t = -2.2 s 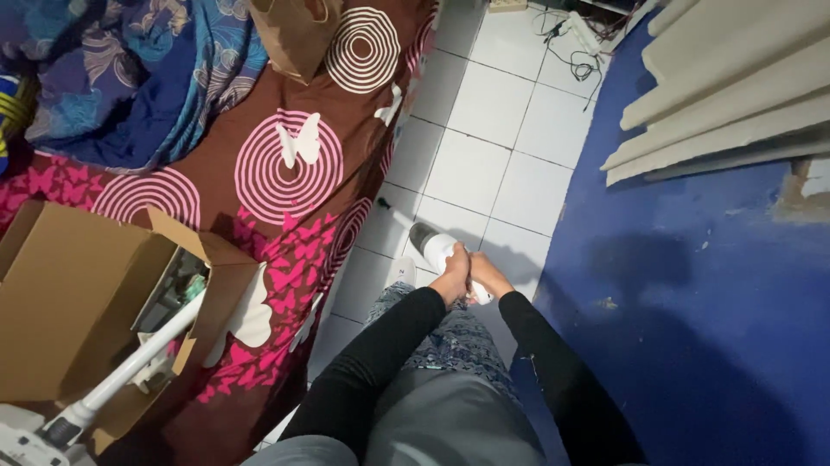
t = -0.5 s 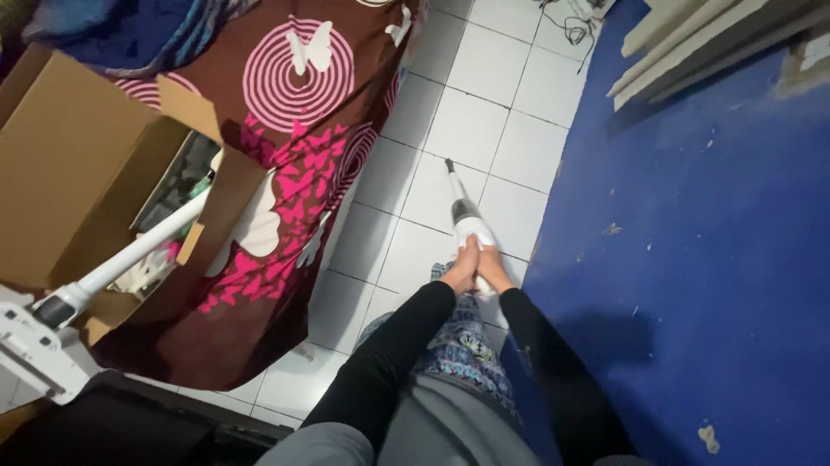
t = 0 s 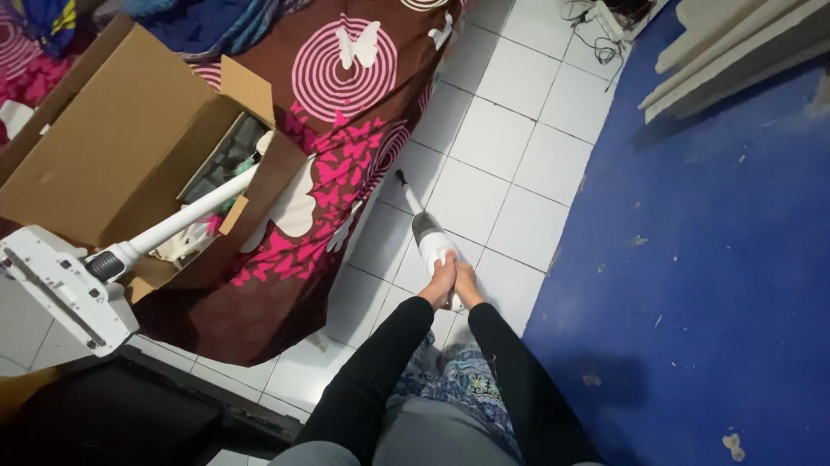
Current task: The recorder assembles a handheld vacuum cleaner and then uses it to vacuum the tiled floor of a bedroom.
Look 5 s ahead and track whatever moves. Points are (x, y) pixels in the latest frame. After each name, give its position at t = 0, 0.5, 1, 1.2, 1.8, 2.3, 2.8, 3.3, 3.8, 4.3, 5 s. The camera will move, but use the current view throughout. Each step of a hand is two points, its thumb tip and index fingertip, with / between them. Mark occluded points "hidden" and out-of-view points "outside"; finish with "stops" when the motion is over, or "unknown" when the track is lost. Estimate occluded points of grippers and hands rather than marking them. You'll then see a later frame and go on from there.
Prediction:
white handheld vacuum cleaner with black nozzle: (425, 227) (430, 216) (485, 241) (539, 270) (536, 279) (450, 240) (506, 239) (472, 233) (425, 228) (497, 250) (544, 209)
left hand: (452, 249)/(448, 258) (444, 237)/(448, 247) (511, 271)/(499, 277) (560, 303)/(543, 307) (535, 306)/(535, 316) (458, 267)/(463, 288) (521, 268)/(524, 281) (477, 253)/(478, 280) (443, 254)/(447, 270) (496, 269)/(502, 293) (533, 246)/(542, 266)
right hand: (449, 259)/(447, 269) (446, 247)/(440, 260) (499, 282)/(499, 291) (543, 307)/(539, 318) (522, 307)/(517, 320) (455, 271)/(452, 282) (516, 274)/(509, 283) (468, 263)/(459, 276) (442, 259)/(442, 276) (502, 278)/(490, 291) (539, 267)/(528, 273)

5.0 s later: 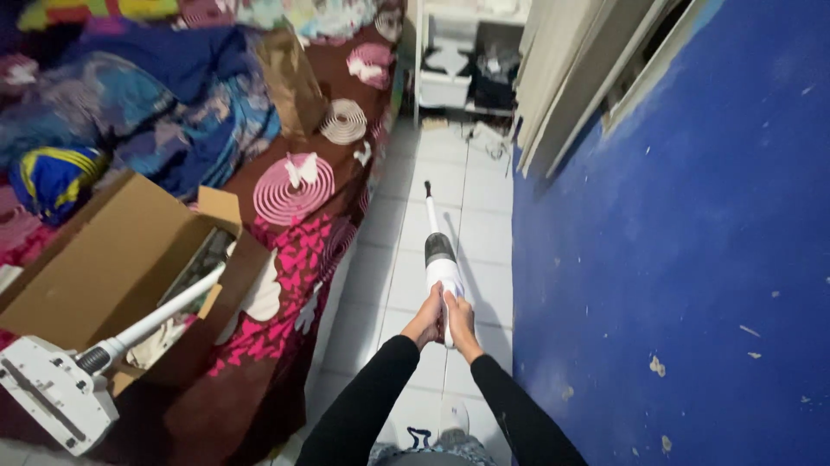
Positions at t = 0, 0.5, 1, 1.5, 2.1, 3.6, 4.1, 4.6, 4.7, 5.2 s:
white handheld vacuum cleaner with black nozzle: (438, 247) (440, 160) (420, 130) (408, 147) (387, 206) (244, 295) (246, 267) (299, 200) (310, 186) (332, 130)
left hand: (440, 278)/(459, 297) (438, 226)/(439, 251) (440, 161)/(427, 159) (432, 192)/(391, 169) (411, 273)/(386, 239) (255, 282)/(261, 288) (260, 255)/(264, 266) (311, 188)/(311, 200) (320, 174)/(322, 187) (342, 117)/(345, 131)
right hand: (447, 291)/(445, 302) (446, 268)/(443, 275) (424, 281)/(437, 278) (452, 199)/(461, 202) (379, 219)/(381, 194) (278, 277)/(280, 272) (250, 228)/(248, 226) (282, 155)/(277, 156) (289, 140)/(284, 141) (325, 86)/(321, 88)

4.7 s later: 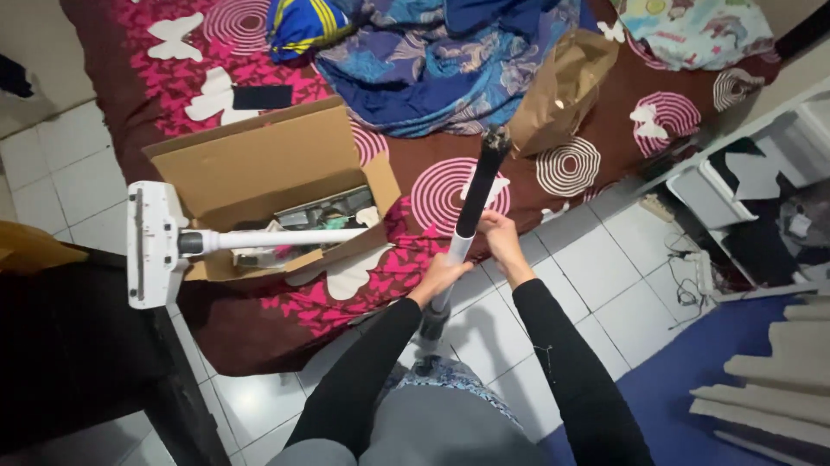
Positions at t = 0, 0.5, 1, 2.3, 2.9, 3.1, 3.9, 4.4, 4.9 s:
white handheld vacuum cleaner with black nozzle: (454, 263) (525, 233) (599, 206) (664, 194) (677, 196) (690, 194) (640, 209) (639, 209) (649, 237)
white tissue: (755, 175) (755, 175) (755, 175) (755, 175) (775, 180) (823, 169) outside outside outside
left hand: (471, 265)/(463, 271) (545, 235)/(535, 243) (618, 216)/(600, 221) (679, 202)/(665, 205) (691, 203)/(678, 205) (705, 202)/(691, 204) (653, 222)/(633, 224) (650, 225)/(634, 228) (659, 256)/(639, 253)
right hand: (476, 220)/(471, 217) (563, 197)/(557, 192) (660, 198)/(655, 196) (699, 211)/(712, 202) (771, 191)/(786, 184) (826, 172)/outside (829, 118)/outside outside outside

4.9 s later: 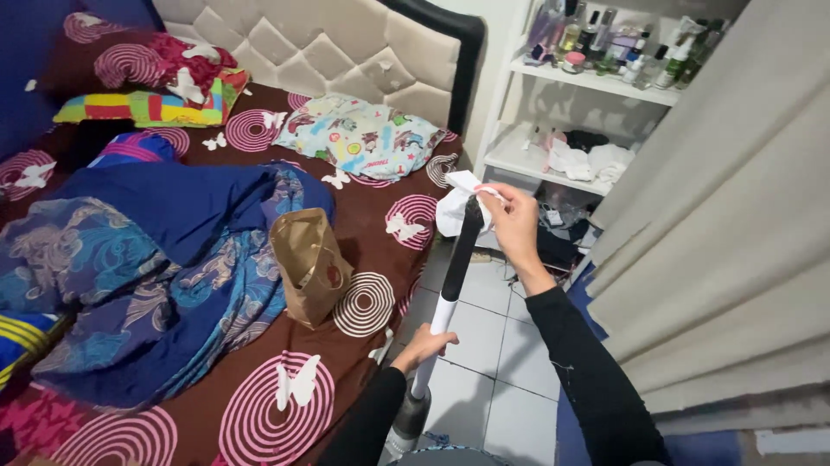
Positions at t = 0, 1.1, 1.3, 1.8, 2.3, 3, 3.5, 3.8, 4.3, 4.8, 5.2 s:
white handheld vacuum cleaner with black nozzle: (438, 326) (481, 346) (485, 348) (481, 350) (481, 358) (479, 350) stops
white tissue: (460, 202) (530, 217) (539, 211) (537, 222) (538, 242) (548, 219) (540, 231) (558, 233) (554, 226) (560, 222) (557, 238)
left hand: (455, 338)/(444, 345) (498, 366)/(490, 367) (501, 367)/(492, 368) (499, 371)/(491, 369) (497, 379)/(488, 379) (497, 371)/(487, 367) stops
right hand: (481, 194)/(478, 189) (554, 229)/(546, 213) (560, 214)/(560, 208) (568, 233)/(553, 228) (554, 246)/(546, 234) (551, 221)/(542, 213) (556, 230)/(543, 226) (555, 242)/(548, 226) (549, 226)/(542, 218) (557, 219)/(549, 212) (549, 235)/(547, 227)

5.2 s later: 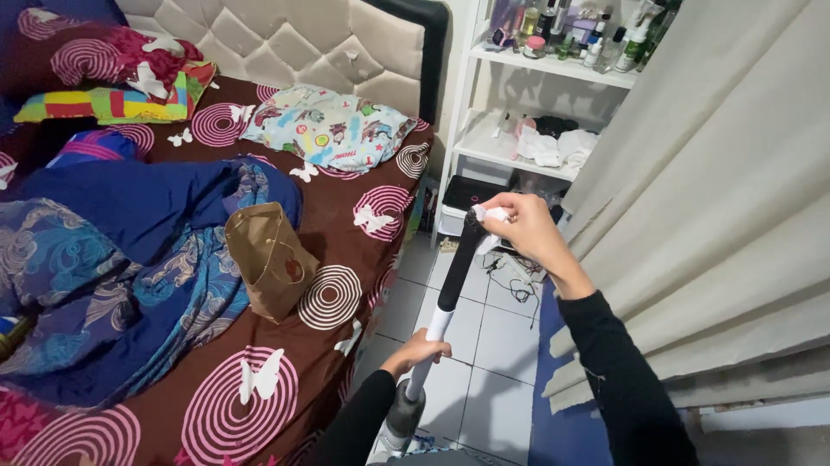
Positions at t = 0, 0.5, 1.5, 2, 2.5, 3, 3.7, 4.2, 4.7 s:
white handheld vacuum cleaner with black nozzle: (434, 333) (402, 344) outside outside outside outside outside outside outside
white tissue: (493, 217) (414, 219) outside outside outside hidden hidden hidden hidden
left hand: (450, 351)/(443, 350) (422, 352)/(418, 357) outside outside outside outside outside outside outside
right hand: (483, 215)/(483, 207) (406, 218)/(403, 215) outside outside outside unknown

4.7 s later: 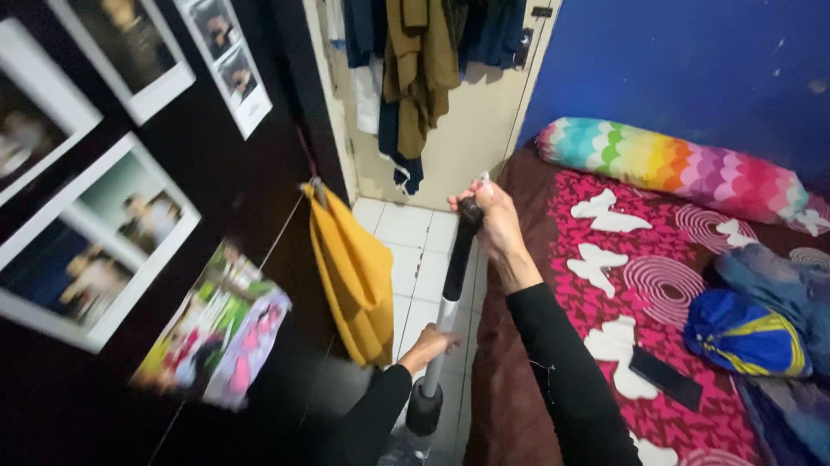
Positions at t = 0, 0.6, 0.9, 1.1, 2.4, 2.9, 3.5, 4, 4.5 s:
white handheld vacuum cleaner with black nozzle: (444, 324) (413, 238) (413, 192) (413, 178) (330, 204) (328, 220) (294, 220) (324, 196) outside
white tissue: (484, 185) (423, 99) (412, 66) (407, 57) (259, 105) (229, 137) hidden hidden hidden
left hand: (460, 335)/(456, 340) (425, 247)/(417, 250) (426, 198)/(422, 205) (425, 179)/(422, 188) (342, 195)/(345, 204) (340, 209)/(345, 218) (304, 206)/(308, 217) (337, 184)/(340, 194) outside
right hand: (481, 181)/(471, 187) (417, 101)/(414, 102) (411, 68)/(417, 72) (404, 55)/(406, 66) (244, 94)/(254, 108) (236, 132)/(237, 133) (189, 177)/(192, 186) (258, 135)/(259, 144) outside

